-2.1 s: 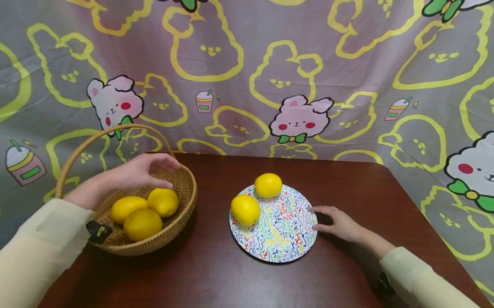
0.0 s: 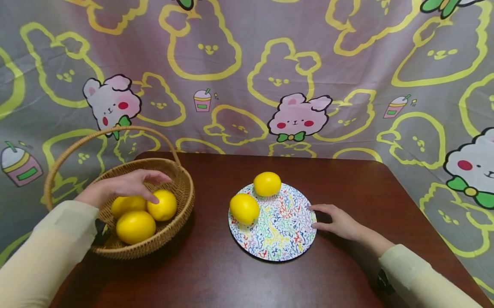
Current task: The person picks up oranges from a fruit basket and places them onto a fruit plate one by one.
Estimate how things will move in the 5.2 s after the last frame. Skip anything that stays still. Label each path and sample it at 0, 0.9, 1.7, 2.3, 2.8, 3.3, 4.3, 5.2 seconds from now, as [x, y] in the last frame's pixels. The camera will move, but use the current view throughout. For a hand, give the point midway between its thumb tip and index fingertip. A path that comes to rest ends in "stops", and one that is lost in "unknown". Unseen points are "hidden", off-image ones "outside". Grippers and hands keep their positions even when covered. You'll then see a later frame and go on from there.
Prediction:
yellow citrus fruit: [162, 205] [164, 205] [165, 202] [161, 190] [157, 186] [161, 184] [190, 178] [230, 184]
left hand: [164, 191] [169, 207] [170, 205] [167, 192] [163, 186] [168, 184] [196, 179] [236, 186]

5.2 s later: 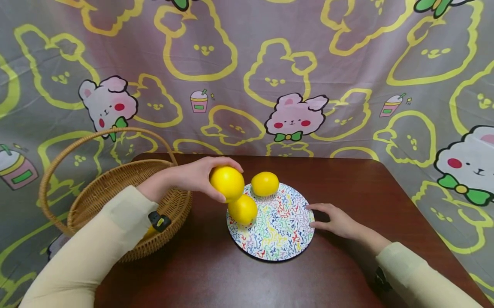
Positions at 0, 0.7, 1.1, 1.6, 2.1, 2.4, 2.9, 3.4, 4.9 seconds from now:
yellow citrus fruit: [227, 184] [251, 190] [264, 193] [273, 202] [274, 209] [274, 210] [272, 211] [271, 210] [265, 207]
left hand: [233, 186] [257, 192] [270, 195] [279, 204] [281, 212] [280, 213] [279, 214] [278, 213] [246, 204]

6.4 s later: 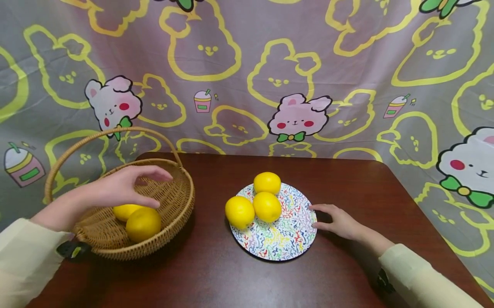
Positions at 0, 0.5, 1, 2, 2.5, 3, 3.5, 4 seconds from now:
yellow citrus fruit: [144, 224] [144, 224] [144, 224] [147, 225] [146, 223] [144, 208] [145, 194] [172, 189]
left hand: [166, 193] [150, 203] [152, 214] [154, 229] [152, 227] [151, 209] [152, 192] [175, 186]

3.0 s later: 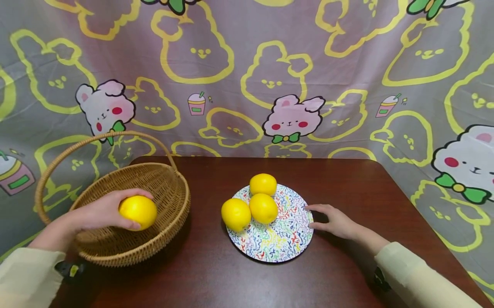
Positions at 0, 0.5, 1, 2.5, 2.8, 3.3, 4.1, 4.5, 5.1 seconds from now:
yellow citrus fruit: [137, 212] [138, 197] [165, 192] [249, 192] [262, 193] [278, 189] [295, 207] [297, 218] [296, 221]
left hand: [146, 214] [146, 196] [170, 190] [252, 193] [266, 193] [280, 189] [295, 208] [297, 219] [297, 222]

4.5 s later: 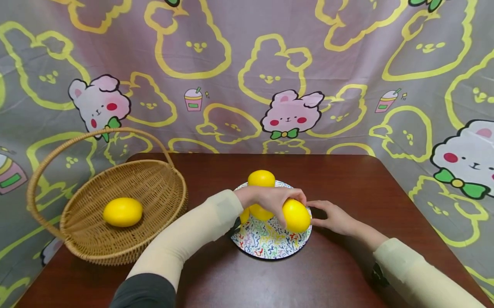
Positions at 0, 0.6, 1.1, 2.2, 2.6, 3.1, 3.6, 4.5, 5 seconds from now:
left hand: [296, 217] [295, 220] [295, 214] [287, 200] [272, 194] [235, 187] [198, 188] [147, 192] [136, 199]

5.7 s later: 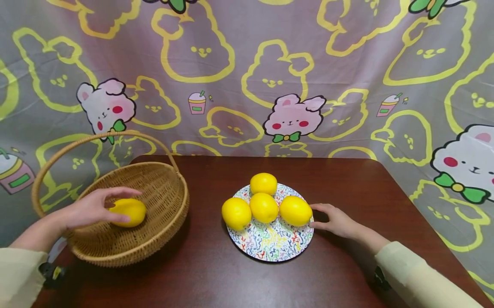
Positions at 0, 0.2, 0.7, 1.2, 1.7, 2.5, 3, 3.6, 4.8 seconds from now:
yellow citrus fruit: [127, 212] [127, 212] [127, 212] [127, 211] [128, 212] [132, 211] [135, 222] [136, 212] [145, 201]
left hand: [136, 206] [133, 209] [132, 211] [133, 207] [132, 209] [135, 211] [141, 221] [141, 212] [151, 199]

